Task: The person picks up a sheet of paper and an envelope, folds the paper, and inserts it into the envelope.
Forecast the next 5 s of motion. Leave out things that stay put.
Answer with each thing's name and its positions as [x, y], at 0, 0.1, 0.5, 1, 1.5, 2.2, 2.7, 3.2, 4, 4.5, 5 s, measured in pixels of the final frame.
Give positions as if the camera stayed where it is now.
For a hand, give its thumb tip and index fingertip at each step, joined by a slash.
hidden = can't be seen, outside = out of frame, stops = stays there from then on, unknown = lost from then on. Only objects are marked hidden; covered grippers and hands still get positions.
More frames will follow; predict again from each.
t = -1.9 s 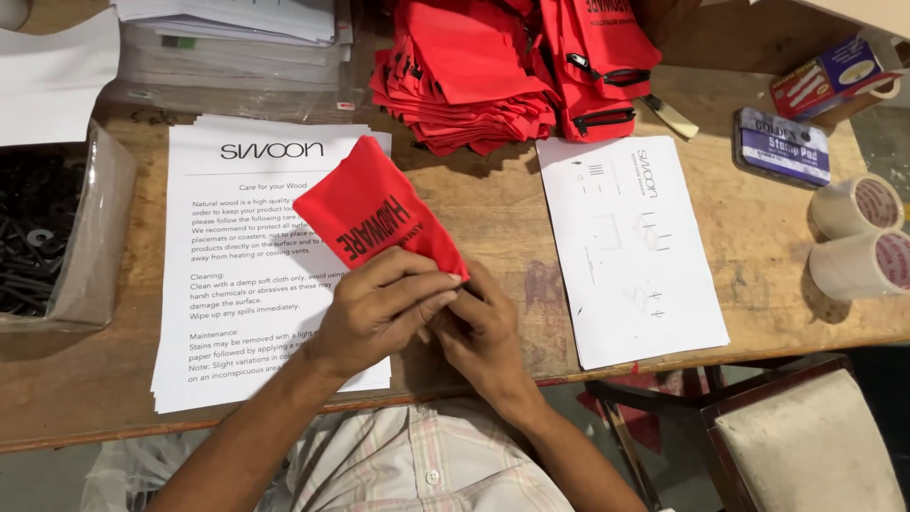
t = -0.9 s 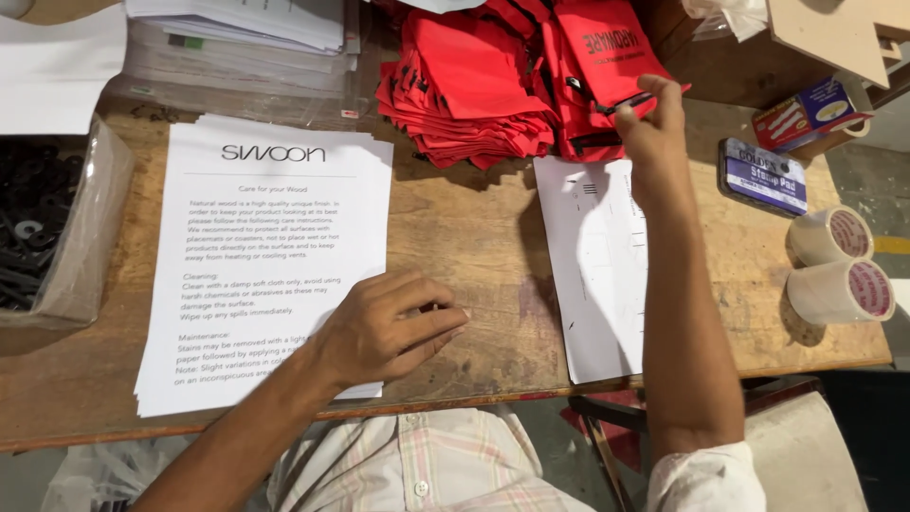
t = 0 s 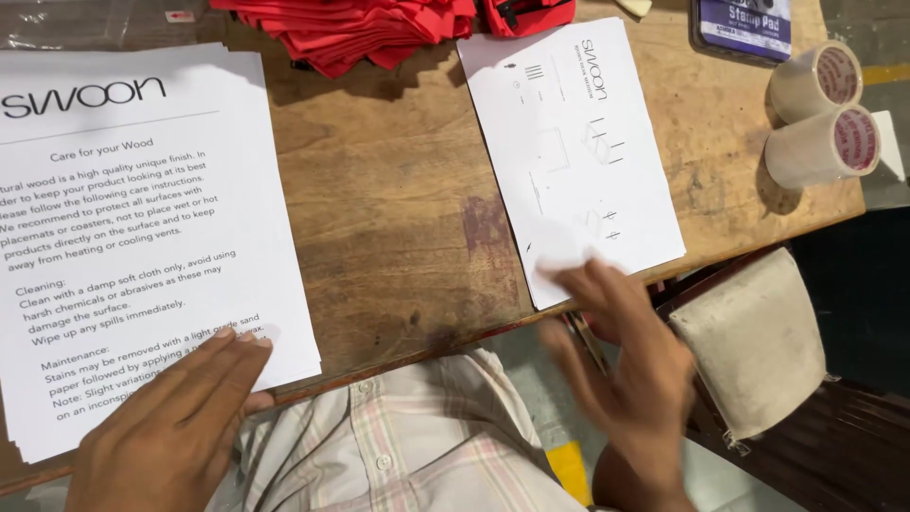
wood care text sheet: [135, 242] [135, 242] [135, 242] [135, 242] [135, 242] [143, 256] [133, 255] [164, 294] [176, 271] [163, 271] [166, 273]
assembly diagram sheet: [572, 159] [572, 159] [572, 159] [572, 159] [552, 186] [559, 176] [566, 166] [556, 187] [571, 183] [581, 176] [585, 172]
left hand: [258, 404]/[254, 353] [247, 387]/[252, 347] [306, 402]/[290, 338] [294, 377]/[281, 332] [286, 495]/[259, 425] [172, 420]/[165, 341] [188, 413]/[136, 362] [154, 476]/[185, 428] [188, 442]/[237, 390] [196, 441]/[238, 392] [197, 439]/[239, 389]
right hand: [541, 332]/[588, 263] [530, 292]/[578, 230] [514, 261]/[556, 220] [515, 259]/[546, 232] [527, 249]/[536, 235] [568, 246]/[592, 227] [571, 252]/[586, 229] [559, 270]/[570, 265] [511, 273]/[532, 241] [536, 262]/[538, 251] [559, 250]/[559, 251]

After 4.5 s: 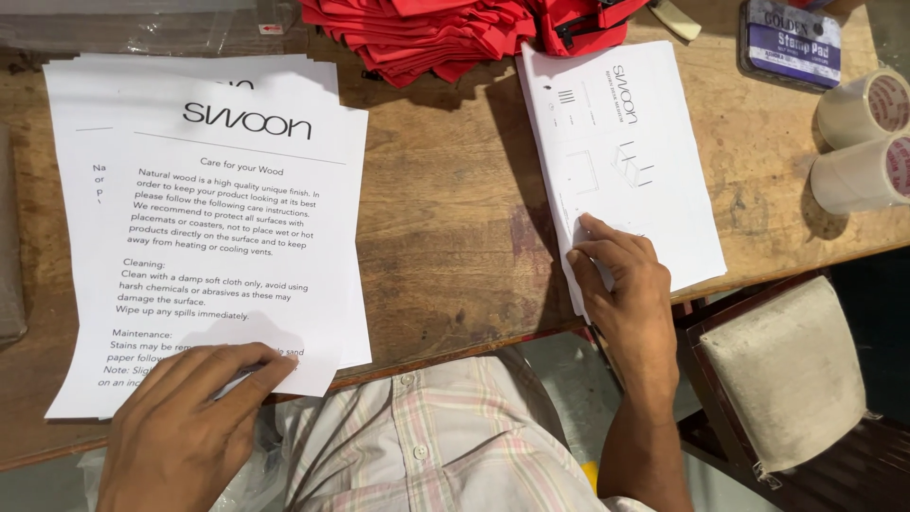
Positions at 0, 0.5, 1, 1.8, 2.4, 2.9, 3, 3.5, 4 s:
wood care text sheet: [220, 249] [222, 251] [220, 248] [215, 249] [336, 264] [263, 312] [388, 136] [221, 127] [272, 93]
assembly diagram sheet: [621, 168] [623, 167] [619, 168] [625, 167] [655, 208] [345, 223] [324, 254] [320, 239] [309, 202]
left hand: [243, 405]/[283, 363] [244, 405]/[283, 361] [250, 399]/[284, 359] [248, 401]/[282, 361] [214, 367]/[206, 358] [148, 351]/[125, 282] [126, 322]/[116, 260] [227, 307]/[212, 263] [135, 327]/outside
right hand: [569, 255]/[572, 245] [593, 246]/[592, 248] [542, 274]/[558, 250] [577, 250]/[575, 248] [670, 252]/[701, 226] [433, 335]/[397, 329] [429, 341]/[404, 339] [447, 312]/[416, 301] [507, 210]/[547, 167]

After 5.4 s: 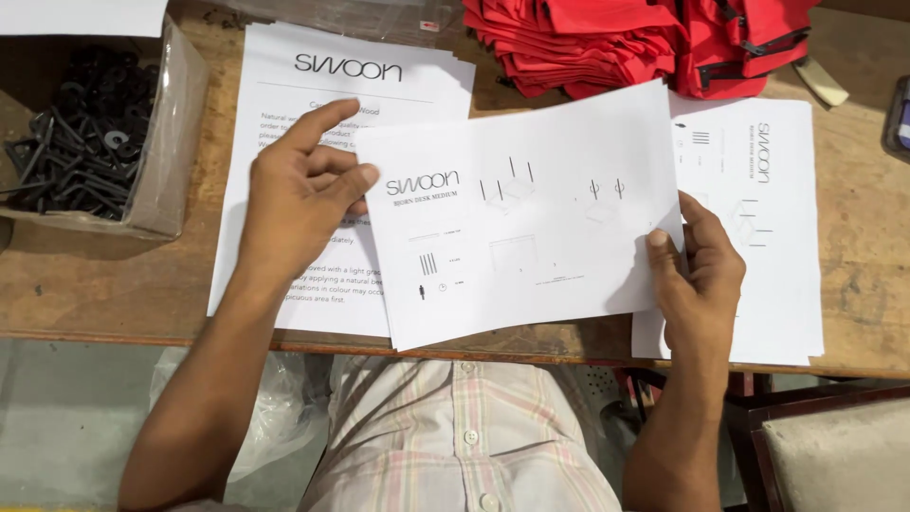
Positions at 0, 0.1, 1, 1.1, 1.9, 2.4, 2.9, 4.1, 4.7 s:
assembly diagram sheet: [519, 216] [519, 217] [499, 237] [496, 238] [502, 218] [508, 226] [494, 234] [448, 215] [445, 216]
left hand: [373, 166]/[357, 108] [377, 170]/[368, 118] [370, 164]/[367, 139] [368, 163]/[364, 139] [365, 148]/[356, 123] [367, 149]/[362, 134] [365, 150]/[362, 137] [351, 160]/[352, 137] [353, 163]/[357, 138]
right hand: [652, 234]/[674, 196] [648, 234]/[667, 197] [635, 237]/[657, 211] [635, 238]/[653, 214] [695, 245]/[680, 225] [691, 245]/[696, 225] [628, 263]/[725, 202] [533, 288]/[483, 249] [518, 301]/[468, 261]

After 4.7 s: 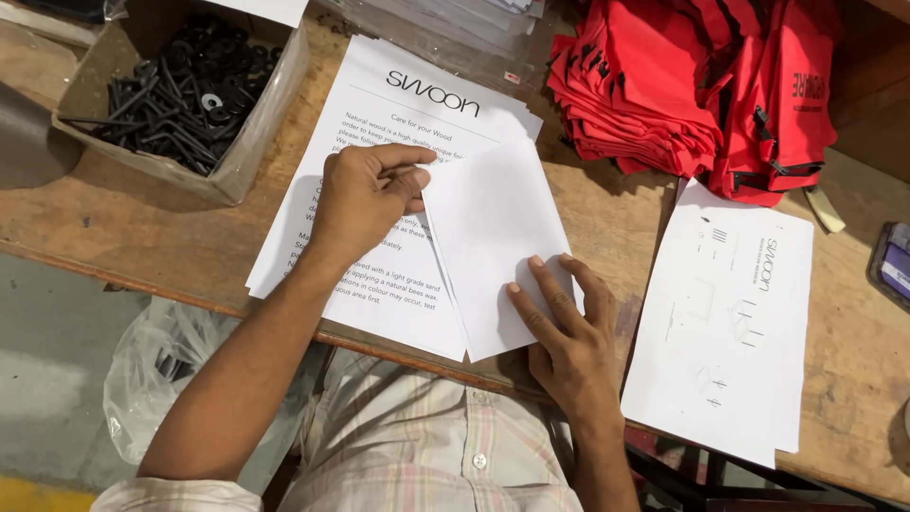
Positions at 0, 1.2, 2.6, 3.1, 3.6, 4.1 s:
assembly diagram sheet: [498, 242] [514, 263] [506, 262] [534, 280] [545, 220] [531, 222]
left hand: [425, 175]/[432, 154] [447, 179]/[455, 164] [448, 180]/[449, 165] [473, 176]/[479, 158] [544, 351]/[549, 285] [498, 348]/[488, 292]
right hand: [545, 335]/[511, 288] [545, 243]/[569, 188] [552, 316]/[550, 287] [585, 315]/[597, 311] [574, 291]/[575, 284] [559, 297]/[562, 238]

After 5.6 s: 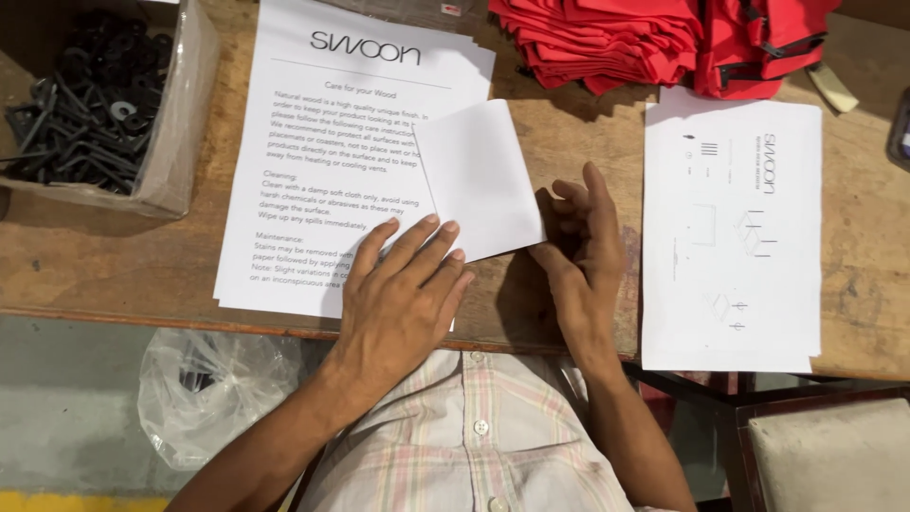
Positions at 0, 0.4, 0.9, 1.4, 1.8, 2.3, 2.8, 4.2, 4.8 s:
red hardware zip pouch: [626, 11] [626, 11] [626, 11] [626, 11] [626, 11] [626, 11] outside [449, 219] [434, 219]
assembly diagram sheet: [479, 181] [476, 176] [478, 179] [466, 189] [479, 186] [462, 242] [456, 213] [611, 202] [538, 219]
left hand: [466, 280]/[458, 255] [468, 280]/[459, 257] [467, 281]/[458, 261] [468, 281]/[458, 262] [468, 281]/[458, 263] [423, 233]/[481, 207] [399, 200]/[398, 198] [527, 278]/[527, 219] [519, 263]/[505, 226]
right hand: [545, 252]/[586, 167] [508, 256]/[507, 223] [520, 257]/[523, 214] [493, 180]/[503, 147] [534, 260]/[538, 237] [529, 254]/[526, 234] [556, 31]/outside [633, 250]/[740, 198] [553, 255]/[544, 243]

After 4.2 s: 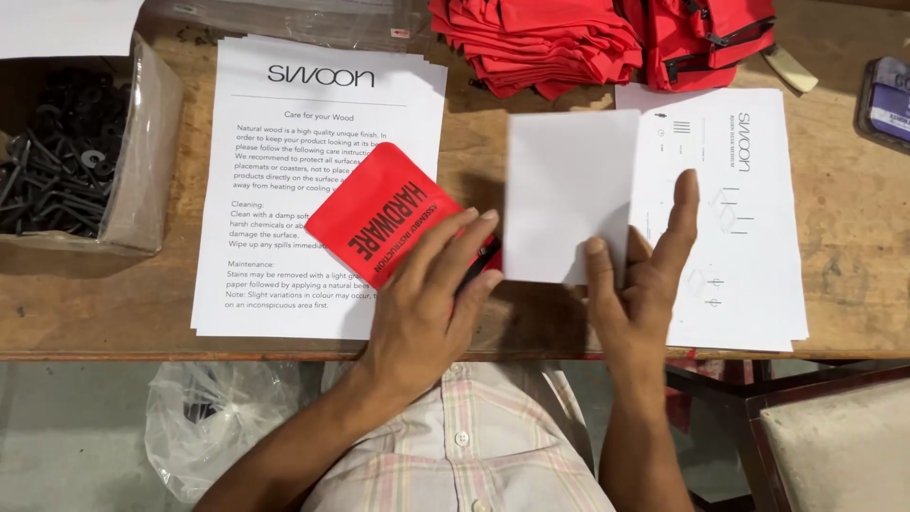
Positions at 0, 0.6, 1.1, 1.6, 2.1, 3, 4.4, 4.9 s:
red hardware zip pouch: [395, 225] [391, 226] [387, 227] [391, 223] [413, 204] [384, 189] [380, 182] [409, 184]
assembly diagram sheet: [569, 196] [510, 220] [490, 190] [493, 191] [517, 166] [507, 295] [475, 304] [486, 290]
left hand: [493, 276]/[488, 220] [491, 263]/[475, 229] [481, 255]/[475, 228] [467, 251]/[477, 234] [443, 283]/[427, 251] [442, 253]/[432, 252] [461, 231]/[458, 216] [468, 257]/[481, 229]
right hand: [593, 241]/[691, 181] [526, 253]/[519, 243] [501, 249]/[507, 229] [493, 258]/[503, 225] [507, 227]/[520, 199] [529, 307]/[559, 256] [488, 307]/[498, 250] [497, 291]/[535, 234]

